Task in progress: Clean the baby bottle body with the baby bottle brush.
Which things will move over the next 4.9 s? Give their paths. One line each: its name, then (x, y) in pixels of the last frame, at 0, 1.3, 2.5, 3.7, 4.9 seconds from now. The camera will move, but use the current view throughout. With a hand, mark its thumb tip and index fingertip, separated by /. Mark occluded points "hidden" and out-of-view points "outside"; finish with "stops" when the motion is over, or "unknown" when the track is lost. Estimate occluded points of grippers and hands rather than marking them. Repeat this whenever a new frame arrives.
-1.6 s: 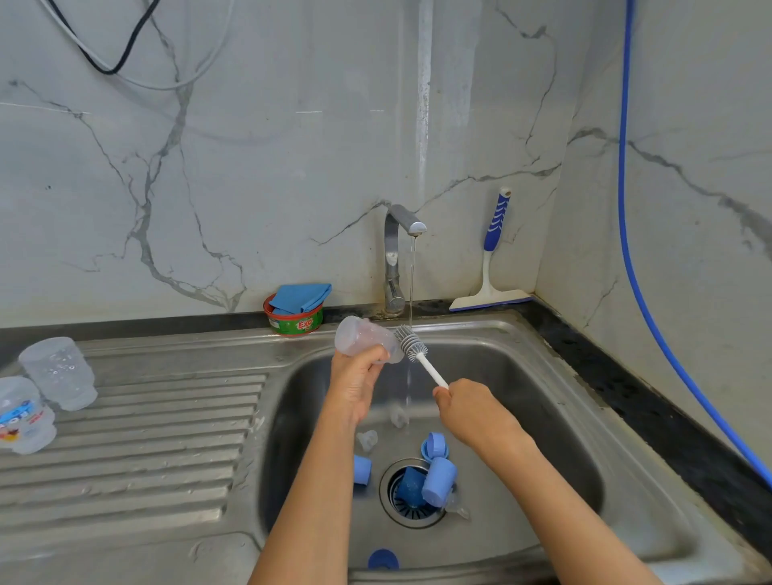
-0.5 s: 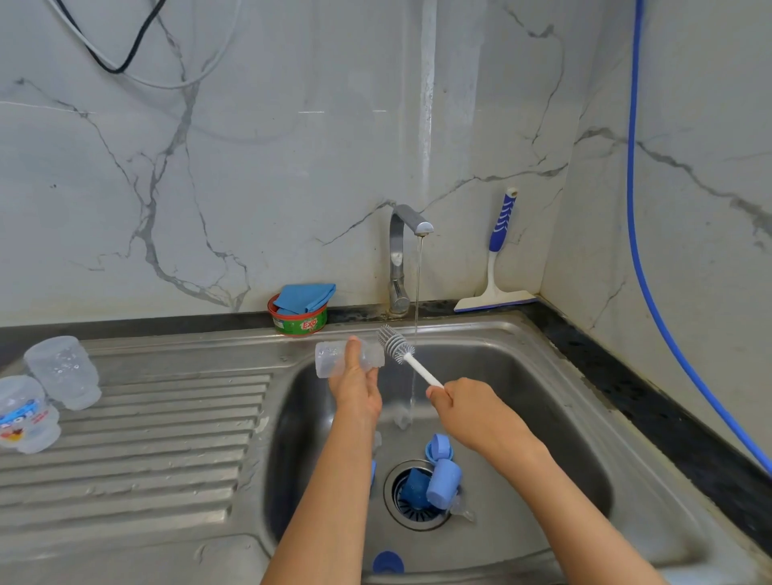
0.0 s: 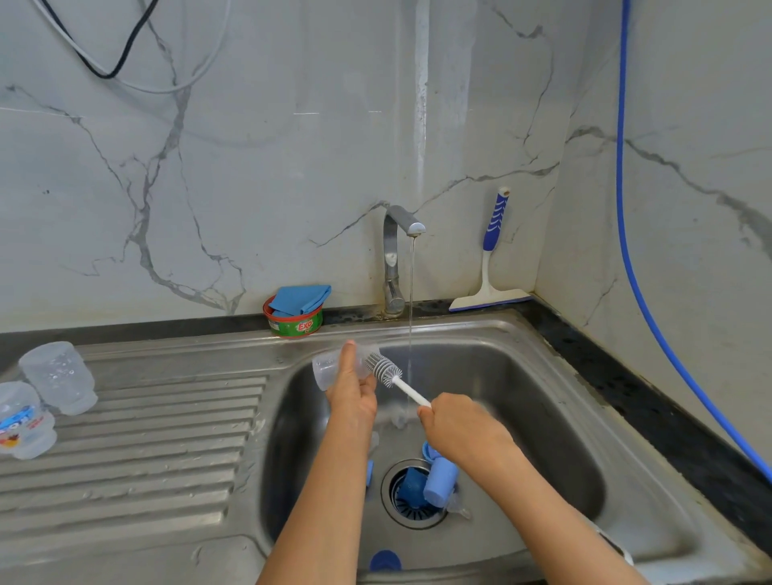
clear baby bottle body: (343, 365) (400, 338) (403, 354) (347, 369) (377, 374)
grey and white bottle brush: (437, 411) (496, 387) (485, 387) (450, 399) (440, 427)
left hand: (358, 343)/(350, 356) (396, 313)/(401, 336) (395, 341)/(413, 374) (331, 353)/(330, 370) (377, 356)/(366, 364)
right hand: (425, 406)/(439, 429) (491, 377)/(496, 390) (486, 381)/(484, 388) (444, 390)/(449, 404) (421, 424)/(425, 438)

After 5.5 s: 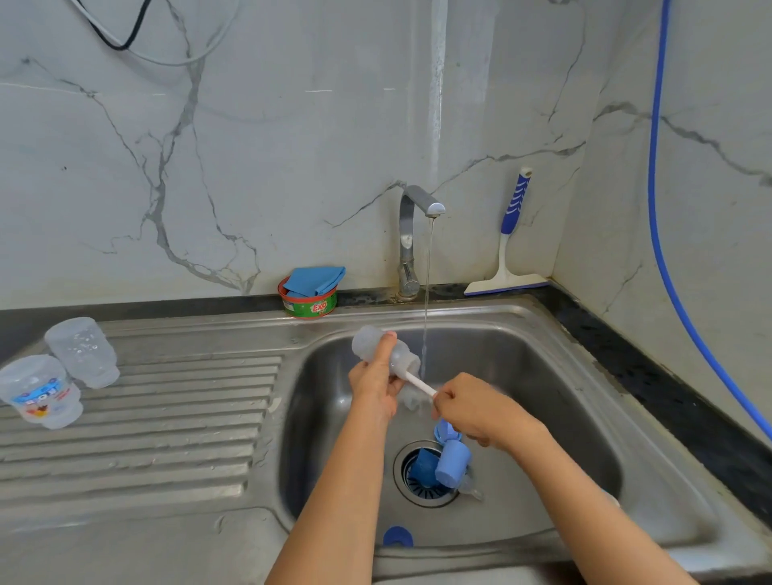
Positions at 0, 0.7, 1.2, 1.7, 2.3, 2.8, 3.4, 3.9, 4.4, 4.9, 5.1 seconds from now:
clear baby bottle body: (385, 350) (384, 339) (394, 348) (389, 339) (382, 346) (400, 346) (379, 355) (392, 343) (374, 340) (381, 334) (381, 335)
grey and white bottle brush: (450, 405) (441, 419) (445, 424) (446, 410) (444, 410) (441, 415) (438, 414) (450, 419) (436, 412) (442, 403) (447, 407)
left hand: (398, 339)/(392, 352) (390, 329)/(384, 333) (400, 337)/(392, 336) (395, 328)/(391, 334) (380, 328)/(388, 344) (396, 325)/(411, 345) (393, 340)/(366, 356) (392, 327)/(400, 343) (373, 325)/(373, 339) (380, 319)/(380, 330) (380, 320)/(380, 331)
right hand: (440, 396)/(437, 413) (420, 410)/(428, 416) (423, 408)/(429, 418) (424, 380)/(430, 400) (414, 373)/(435, 385) (411, 377)/(431, 391) (439, 408)/(431, 404) (419, 402)/(440, 408) (410, 402)/(397, 405) (430, 384)/(430, 412) (422, 382)/(439, 404)

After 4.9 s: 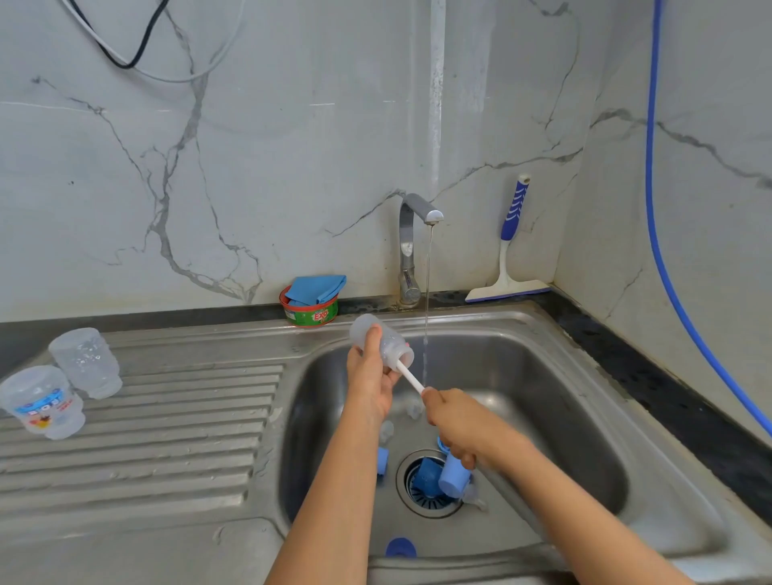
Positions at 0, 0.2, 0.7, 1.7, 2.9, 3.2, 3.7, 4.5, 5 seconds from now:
clear baby bottle body: (381, 341) (382, 342) (386, 354) (358, 344) (357, 358) (363, 362) (376, 337) (366, 340) (350, 354)
grey and white bottle brush: (443, 410) (448, 414) (442, 418) hidden (447, 417) (441, 432) (446, 426) (453, 417) (437, 432)
left hand: (380, 326)/(380, 337) (380, 327)/(381, 338) (388, 335)/(386, 353) (356, 331)/(347, 346) (352, 335)/(364, 354) (375, 333)/(349, 363) (372, 333)/(378, 337) (359, 337)/(369, 343) (366, 339)/(372, 361)

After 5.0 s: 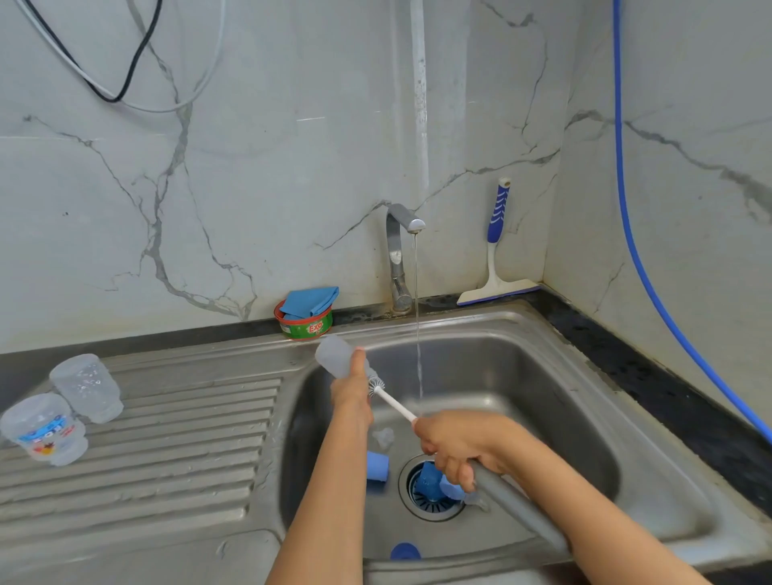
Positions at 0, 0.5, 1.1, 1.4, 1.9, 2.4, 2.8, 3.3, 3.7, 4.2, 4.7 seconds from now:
clear baby bottle body: (345, 363) (330, 355) (366, 357) (369, 376) (422, 350) (407, 356) (416, 348) (410, 358) (411, 356) (407, 335) (397, 334)
grey and white bottle brush: (431, 434) (435, 430) (475, 416) (472, 412) (497, 401) (488, 410) (489, 410) (490, 411) (487, 411) (483, 394) (481, 389)
left hand: (360, 348)/(367, 369) (352, 339)/(347, 357) (399, 365)/(368, 359) (394, 354)/(371, 378) (426, 321)/(421, 344) (408, 335)/(408, 355) (428, 356)/(403, 331) (406, 343)/(410, 378) (407, 341)/(409, 379) (404, 321)/(406, 349) (417, 333)/(386, 335)
right hand: (422, 433)/(433, 452) (419, 426)/(441, 441) (463, 415)/(475, 426) (465, 408)/(470, 428) (495, 400)/(495, 411) (496, 423)/(487, 429) (499, 426)/(493, 430) (495, 428)/(491, 428) (498, 427)/(489, 429) (465, 387)/(475, 400) (462, 380)/(471, 391)

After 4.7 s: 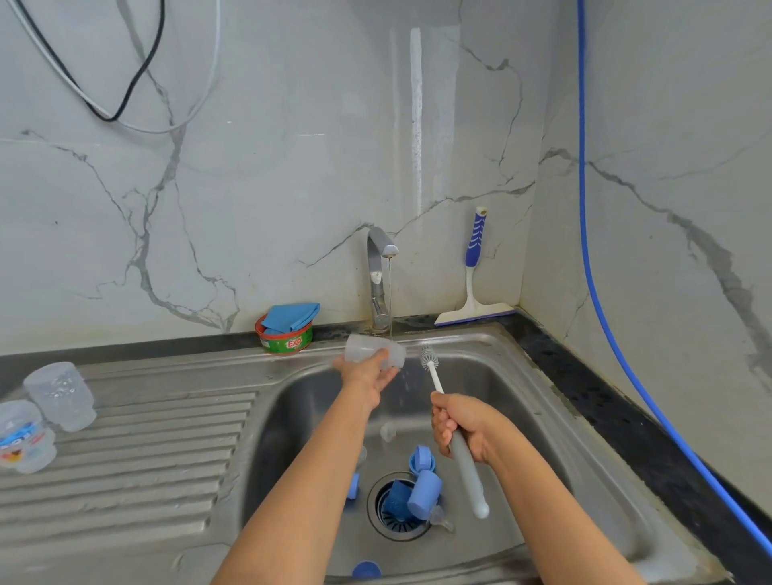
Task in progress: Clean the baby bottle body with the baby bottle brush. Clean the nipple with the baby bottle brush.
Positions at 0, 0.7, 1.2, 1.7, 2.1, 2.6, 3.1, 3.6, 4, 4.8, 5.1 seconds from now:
clear baby bottle body: (374, 352) (298, 372) (57, 440) outside outside outside stops
grey and white bottle brush: (445, 410) (395, 439) (252, 453) (213, 479) (234, 474) (373, 433) (418, 438) (418, 436) (430, 426) (429, 419) (429, 416)
clear silicone bottle nipple: (361, 455) (361, 455) (361, 455) (361, 455) (361, 455) (361, 455) (371, 431) (381, 407) (390, 386) (390, 373) (373, 395)
left hand: (390, 353)/(362, 353) (308, 393)/(276, 351) (55, 468)/outside outside outside (294, 403)/(260, 378) (358, 474)/(347, 454) (362, 450)/(363, 438) (393, 380)/(394, 379) (395, 362)/(397, 364) (368, 381)/(378, 390)
right hand: (429, 400)/(436, 411) (377, 433)/(387, 447) (227, 443)/(236, 456) (191, 476)/(200, 492) (213, 471)/(221, 485) (354, 420)/(362, 435) (403, 439)/(409, 447) (401, 433)/(407, 446) (417, 415)/(414, 431) (415, 411)/(413, 424) (415, 404)/(421, 420)

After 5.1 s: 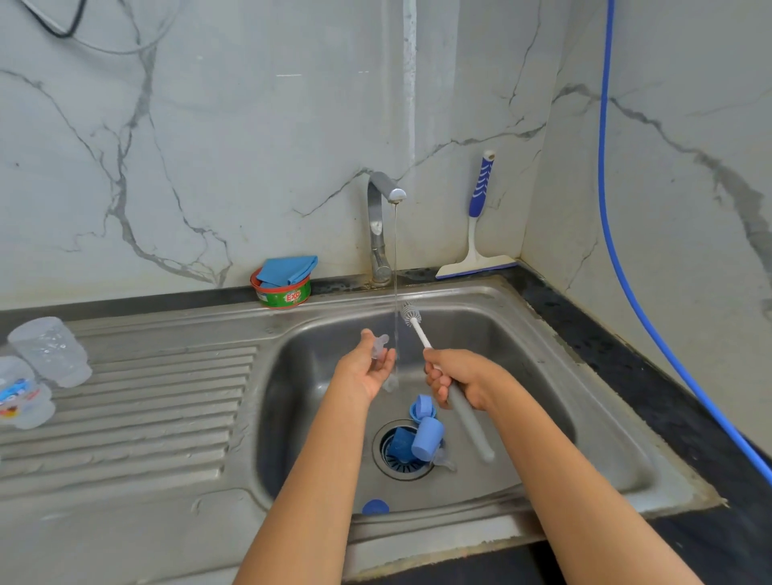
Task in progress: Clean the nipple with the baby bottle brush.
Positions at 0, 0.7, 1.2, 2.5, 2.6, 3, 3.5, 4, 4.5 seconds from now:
grey and white bottle brush: (438, 365) (416, 374) (414, 392) (419, 370) (421, 369) (420, 370) (424, 367) (423, 370) (416, 378)
clear silicone bottle nipple: (379, 346) (359, 340) (348, 334) (364, 335) (366, 332) (374, 343) (367, 333) (359, 337) (336, 333)
left hand: (373, 333)/(383, 342) (367, 338)/(366, 336) (362, 335)/(359, 331) (375, 339)/(377, 334) (377, 335)/(375, 331) (374, 342)/(376, 336) (368, 335)/(371, 330) (353, 326)/(359, 330) (332, 329)/(336, 324)
right hand: (423, 354)/(430, 369) (412, 376)/(415, 388) (408, 391)/(411, 409) (413, 364)/(416, 387) (414, 362)/(417, 385) (415, 368)/(417, 386) (417, 362)/(421, 384) (415, 367)/(416, 387) (408, 376)/(413, 397)

